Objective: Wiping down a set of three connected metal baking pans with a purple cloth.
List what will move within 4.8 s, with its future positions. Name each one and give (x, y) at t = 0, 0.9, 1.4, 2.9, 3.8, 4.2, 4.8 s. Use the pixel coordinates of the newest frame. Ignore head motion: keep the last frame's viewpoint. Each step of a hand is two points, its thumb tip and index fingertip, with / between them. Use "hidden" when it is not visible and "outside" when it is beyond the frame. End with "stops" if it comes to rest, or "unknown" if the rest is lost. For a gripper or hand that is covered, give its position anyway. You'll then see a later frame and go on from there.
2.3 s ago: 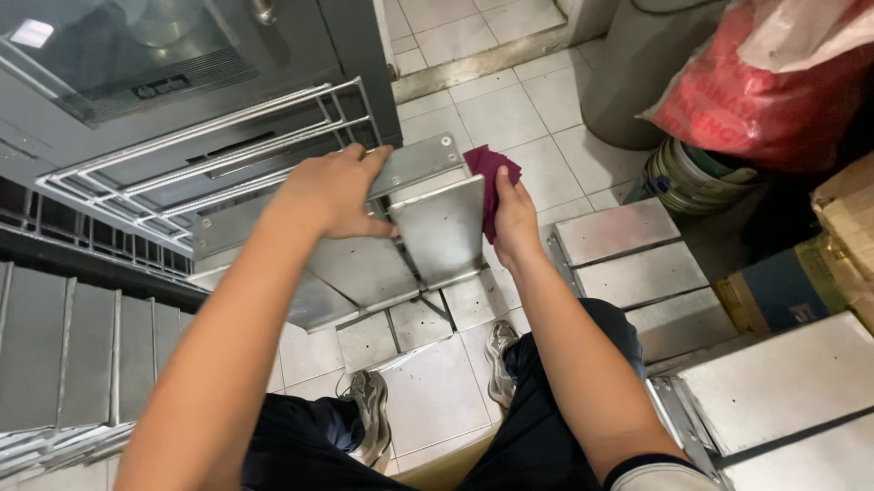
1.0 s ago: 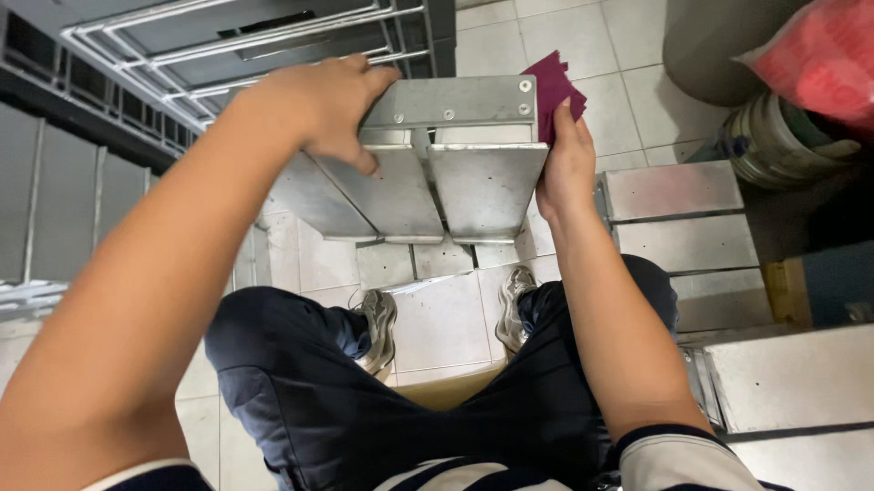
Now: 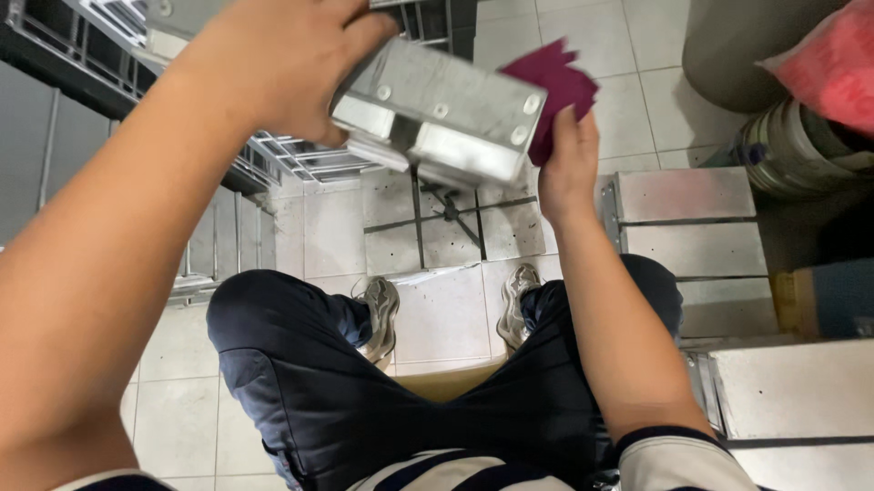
set of three connected metal baking pans: (369, 102) (391, 126) (372, 110) (363, 113) (353, 125) (355, 124) (339, 120)
purple cloth: (557, 87) (479, 135) (434, 154) (457, 142) (444, 119) outside outside
left hand: (335, 148)/(386, 19) (322, 103)/(406, 87) (267, 104)/(298, 1) (307, 129)/(241, 61) (308, 146)/(241, 59) (325, 152)/(262, 55) (319, 139)/(255, 40)
right hand: (568, 101)/(547, 79) (497, 125)/(471, 134) (441, 174)/(431, 184) (468, 146)/(463, 139) (438, 123)/(442, 121) (370, 1)/outside outside

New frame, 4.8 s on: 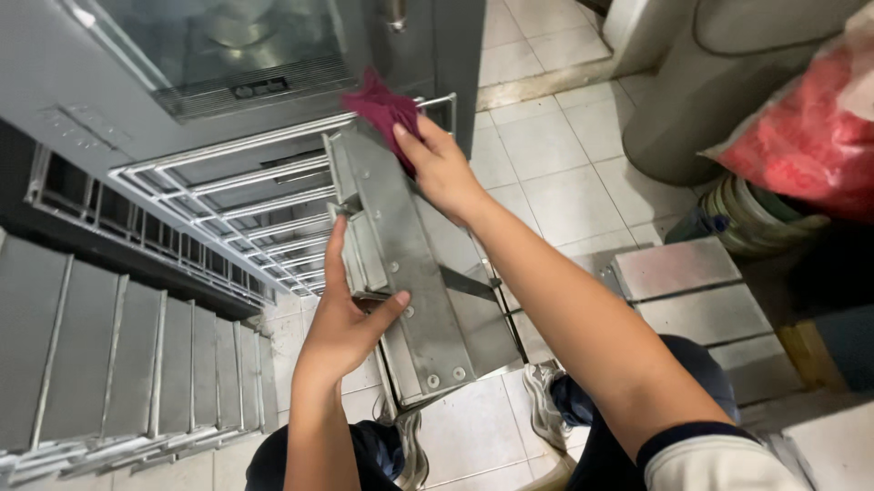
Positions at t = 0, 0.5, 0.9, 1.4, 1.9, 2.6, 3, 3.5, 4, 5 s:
set of three connected metal baking pans: (407, 259) (391, 268) (400, 267) (400, 261) (404, 257) (406, 254) (404, 254) (415, 247) (408, 242) (421, 240)
purple cloth: (385, 112) (382, 230) (353, 165) (354, 158) (422, 270) (409, 248) (448, 345) (497, 303) (473, 267) (494, 251)
left hand: (403, 285)/(332, 202) (397, 288)/(320, 206) (395, 293)/(319, 208) (395, 299)/(315, 213) (404, 305)/(338, 206) (445, 295)/(337, 207) (413, 266)/(343, 206) (410, 267)/(341, 205) (403, 261)/(343, 205) (423, 241)/(366, 196)
right hand: (393, 121)/(380, 117) (409, 260)/(390, 242) (384, 201)/(350, 184) (378, 193)/(353, 180) (459, 311)/(423, 288) (430, 291)/(416, 277) (463, 407)/(440, 384) (507, 325)/(499, 313) (482, 289)/(474, 263) (507, 236)/(498, 229)

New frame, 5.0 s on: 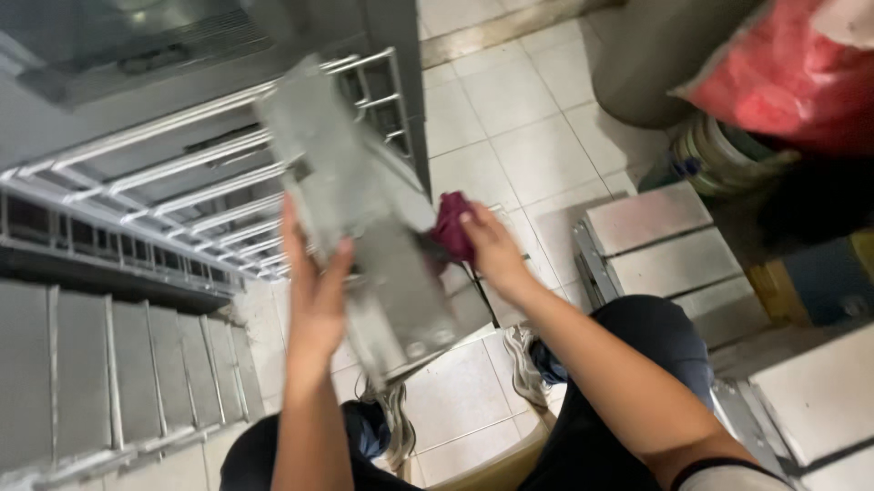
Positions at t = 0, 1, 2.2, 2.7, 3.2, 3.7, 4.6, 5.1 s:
set of three connected metal baking pans: (366, 225) (499, 190) (478, 203) (429, 242) (426, 250) (430, 249) (423, 253) (422, 252)
purple cloth: (453, 226) (602, 192) hidden (564, 251) (548, 246) (553, 245) (543, 247) (548, 178)
left hand: (359, 232)/(289, 183) (498, 194)/(444, 171) (398, 264)/(384, 256) (346, 307)/(336, 294) (358, 296)/(342, 288) (352, 292)/(340, 279) (346, 290)/(333, 267) (338, 287)/(328, 258)
right hand: (465, 210)/(457, 201) (595, 161)/(577, 163) (591, 179)/(564, 197) (535, 235)/(515, 241) (507, 229)/(512, 220) (520, 222)/(520, 219) (508, 226)/(516, 232) (547, 181)/(572, 127)

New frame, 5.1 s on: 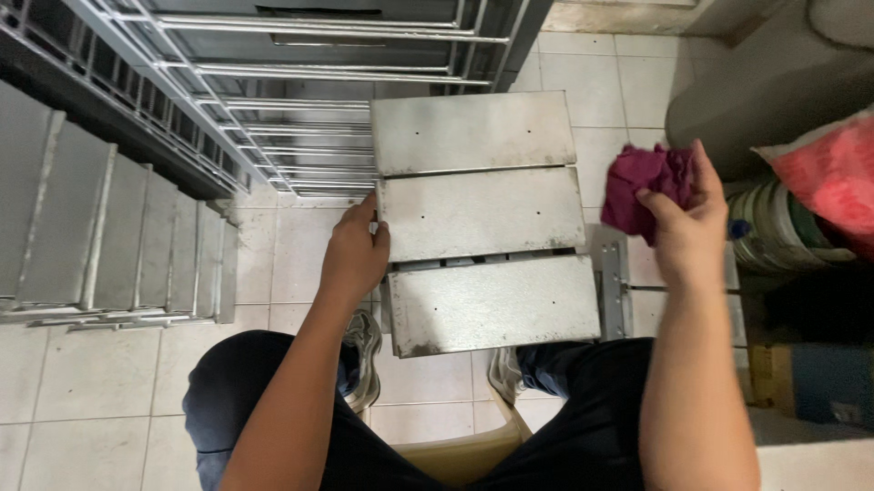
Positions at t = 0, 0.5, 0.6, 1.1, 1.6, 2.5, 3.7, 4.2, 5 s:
purple cloth: (645, 188) (448, 229) (471, 211) (444, 222) (432, 278) (472, 228) (531, 187) (543, 192) (524, 191)
right hand: (644, 191)/(696, 144) (459, 271)/(446, 255) (484, 251)/(471, 220) (430, 275)/(429, 230) (418, 321)/(409, 270) (448, 261)/(463, 214) (507, 219)/(521, 179) (603, 164)/(552, 164) (519, 215)/(516, 164)

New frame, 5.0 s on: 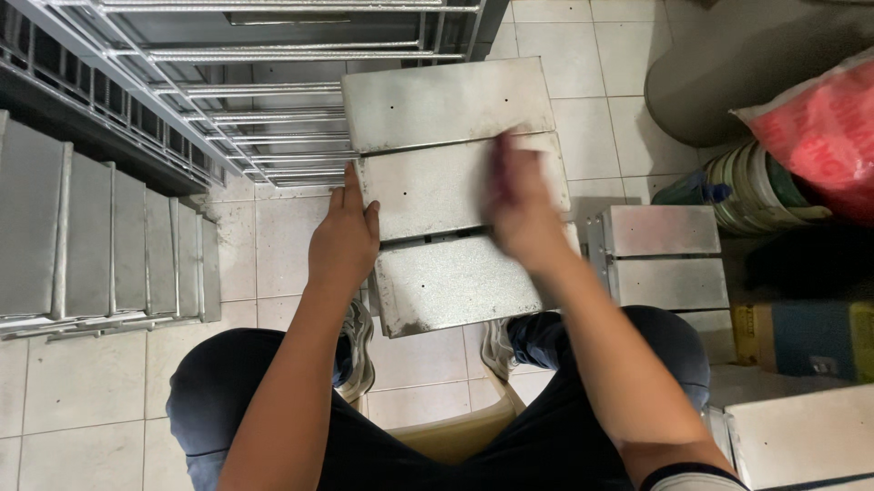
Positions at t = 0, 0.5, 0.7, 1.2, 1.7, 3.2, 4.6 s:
set of three connected metal baking pans: (462, 191) (461, 188) (463, 179) (451, 183) (444, 192) (447, 206) (448, 196)
purple cloth: (505, 170) (522, 156) (527, 124) (378, 95) (477, 108) (408, 270) (398, 164)
left hand: (373, 207)/(348, 169) (374, 204)/(349, 167) (372, 199)/(352, 163) (360, 204)/(345, 165) (355, 212)/(341, 169) (343, 206)/(337, 166) (345, 196)/(341, 160)
right hand: (502, 196)/(495, 144) (491, 181)/(514, 141) (494, 144)/(523, 110) (345, 121)/(361, 81) (449, 129)/(466, 94) (385, 312)/(373, 273) (381, 201)/(378, 156)

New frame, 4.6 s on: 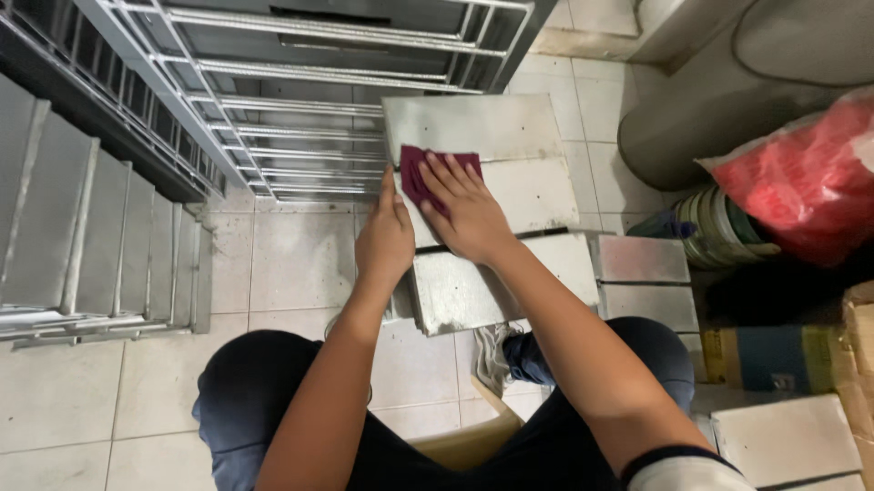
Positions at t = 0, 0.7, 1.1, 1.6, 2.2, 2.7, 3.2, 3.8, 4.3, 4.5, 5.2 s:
set of three connected metal baking pans: (488, 205) (483, 205) (489, 207) (503, 211) (508, 203) (501, 204) (497, 205) (495, 204) (493, 205) (491, 207) (487, 209)
purple cloth: (437, 176) (416, 112) (464, 244) (490, 256) (485, 239) (538, 205) (565, 200) (515, 195) (472, 176) (436, 197) (527, 187)
left hand: (398, 198)/(391, 167) (394, 200)/(389, 169) (402, 204)/(395, 169) (419, 199)/(407, 168) (423, 197)/(410, 167) (419, 199)/(405, 167) (412, 199)/(398, 169) (411, 199)/(400, 169) (408, 200)/(396, 170) stops
right hand: (420, 207)/(418, 168) (397, 138)/(386, 108) (456, 280)/(442, 245) (474, 292)/(464, 258) (467, 275)/(461, 240) (505, 246)/(528, 205) (609, 195)/(581, 192) (498, 244)/(511, 203) (454, 202)/(458, 163) (424, 238)/(415, 195) (497, 206)/(517, 168)

